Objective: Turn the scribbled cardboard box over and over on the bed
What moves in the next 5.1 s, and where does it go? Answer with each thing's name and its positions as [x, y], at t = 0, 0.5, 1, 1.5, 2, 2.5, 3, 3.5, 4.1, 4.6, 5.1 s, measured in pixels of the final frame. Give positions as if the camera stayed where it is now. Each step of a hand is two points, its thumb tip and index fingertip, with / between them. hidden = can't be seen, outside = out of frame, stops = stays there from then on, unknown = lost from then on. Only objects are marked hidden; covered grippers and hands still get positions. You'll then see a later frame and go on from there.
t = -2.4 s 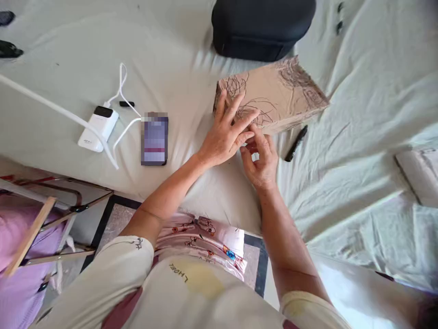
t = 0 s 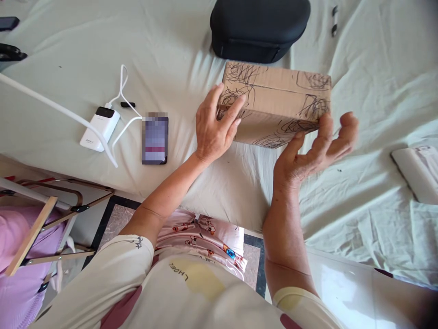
scribbled cardboard box: [275, 102] [274, 100] [266, 93] [264, 90] [269, 93] [273, 87] [266, 99] [265, 99] [252, 84] [260, 90] [259, 91]
left hand: [237, 117]/[241, 97] [254, 127]/[269, 111] [233, 119]/[241, 95] [230, 114]/[213, 79] [225, 113]/[206, 78] [226, 117]/[225, 91] [237, 127]/[243, 102] [247, 132]/[263, 113] [248, 135]/[249, 109] [235, 125]/[248, 118] [235, 122]/[242, 116]
right hand: [303, 134]/[319, 112] [255, 138]/[265, 116] unknown

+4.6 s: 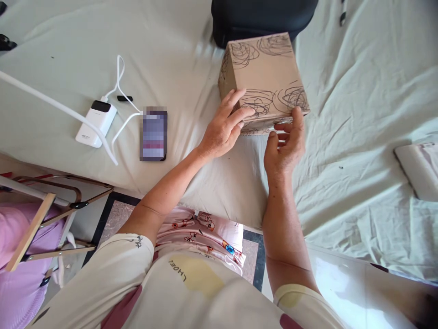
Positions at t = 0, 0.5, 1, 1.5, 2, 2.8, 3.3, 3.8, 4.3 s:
scribbled cardboard box: [264, 82] [263, 84] [270, 70] [282, 75] [279, 76] [259, 94] [258, 89] [255, 77] [274, 89]
left hand: [237, 120]/[250, 113] [237, 117]/[244, 111] [230, 106]/[231, 99] [226, 107]/[230, 106] [229, 115]/[227, 113] [204, 102]/[203, 98] [222, 91]/[220, 96] [263, 136]/[255, 116] [249, 122]/[246, 125]
right hand: [273, 131]/[293, 106] [274, 134]/[293, 110] [273, 132]/[307, 106] unknown

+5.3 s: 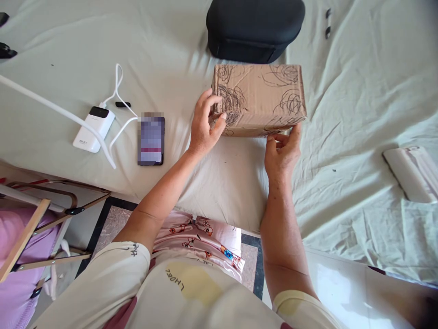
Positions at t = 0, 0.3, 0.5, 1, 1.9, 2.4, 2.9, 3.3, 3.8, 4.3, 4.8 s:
scribbled cardboard box: [259, 99] [259, 97] [259, 98] [272, 103] [274, 104] [273, 99] [272, 98] stops
thick black marker: [290, 145] [290, 145] [290, 145] [290, 145] [290, 145] [290, 145] [290, 145] [291, 141] [305, 137] [339, 138] [243, 142]
left hand: [223, 114]/[221, 100] [218, 126]/[216, 106] [215, 130]/[212, 111] [225, 109]/[216, 92] [240, 126]/[259, 107] [226, 115]/[230, 93] [227, 112]/[230, 95] [231, 118]/[233, 91] [228, 118]/[229, 91] [223, 115]/[230, 94] [222, 119]/[225, 88]
right hand: [269, 142]/[291, 120] [266, 144]/[278, 128] [264, 144]/[279, 126] [296, 139]/[319, 117] [269, 135]/[278, 114] unknown

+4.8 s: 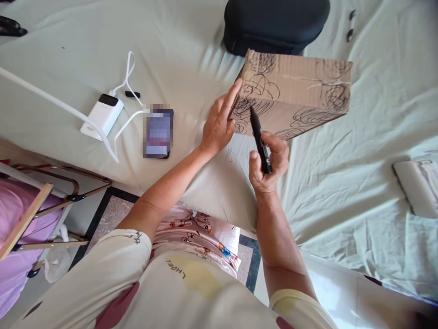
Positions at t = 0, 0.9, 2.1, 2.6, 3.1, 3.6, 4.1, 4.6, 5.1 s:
scribbled cardboard box: [293, 93] [292, 92] [312, 90] stops
thick black marker: [260, 140] [336, 125] [321, 143] stops
smartphone with lit screen: [158, 133] [158, 133] [158, 133] [170, 128] [185, 133] [254, 130] [272, 126] [268, 123] [198, 114]
left hand: [233, 116]/[241, 84] [229, 117]/[237, 86] [146, 136]/[135, 134] [182, 142]/[153, 127] [193, 154]/[169, 133] [262, 158]/[226, 127] [282, 156]/[241, 121] [278, 152]/[237, 121] [212, 141]/[177, 115]
right hand: [253, 156]/[259, 137] [303, 143]/[318, 120] [293, 146]/[323, 125] [301, 146]/[335, 125] [248, 147]/[252, 130] [238, 188]/[228, 175] [253, 174]/[241, 163] [248, 168]/[235, 154] [248, 166]/[238, 147]

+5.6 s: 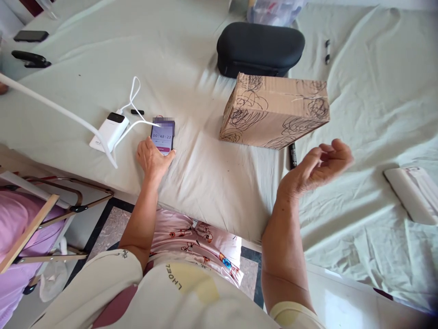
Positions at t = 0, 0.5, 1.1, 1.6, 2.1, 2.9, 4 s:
scribbled cardboard box: [275, 110] [275, 110] [286, 109] [263, 87] [264, 76] [269, 89] [311, 83]
left hand: [171, 152]/[150, 137] [199, 147]/[184, 123] [252, 126]/[246, 102] [228, 120]/[220, 92] [225, 115]/[201, 86] [229, 139]/[219, 113] [226, 123]/[220, 112]
right hand: [316, 150]/[329, 141] [276, 146]/[304, 123] [277, 144]/[321, 119] [267, 146]/[290, 132] [265, 151]/[278, 139] [263, 143]/[310, 116] [303, 137]/[331, 133]

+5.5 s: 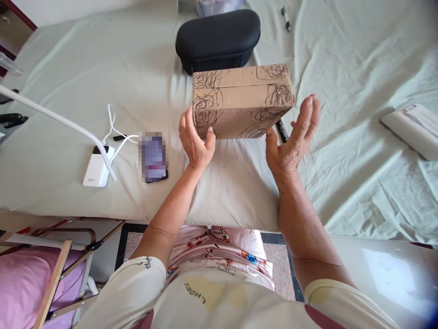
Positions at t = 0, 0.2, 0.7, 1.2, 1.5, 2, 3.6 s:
scribbled cardboard box: [241, 101] [241, 99] [237, 100] [225, 87] [225, 86] [243, 83] [239, 92]
left hand: [210, 126]/[193, 111] [219, 128]/[206, 106] [226, 130]/[235, 110] [238, 133]/[239, 110] [229, 128]/[237, 112] [232, 132]/[236, 116] [228, 136]/[240, 114]
right hand: [263, 131]/[291, 97] [258, 133]/[285, 98] [249, 135]/[261, 106] [242, 139]/[255, 112] [258, 129]/[289, 96] [250, 127]/[269, 97] [256, 132]/[291, 99]

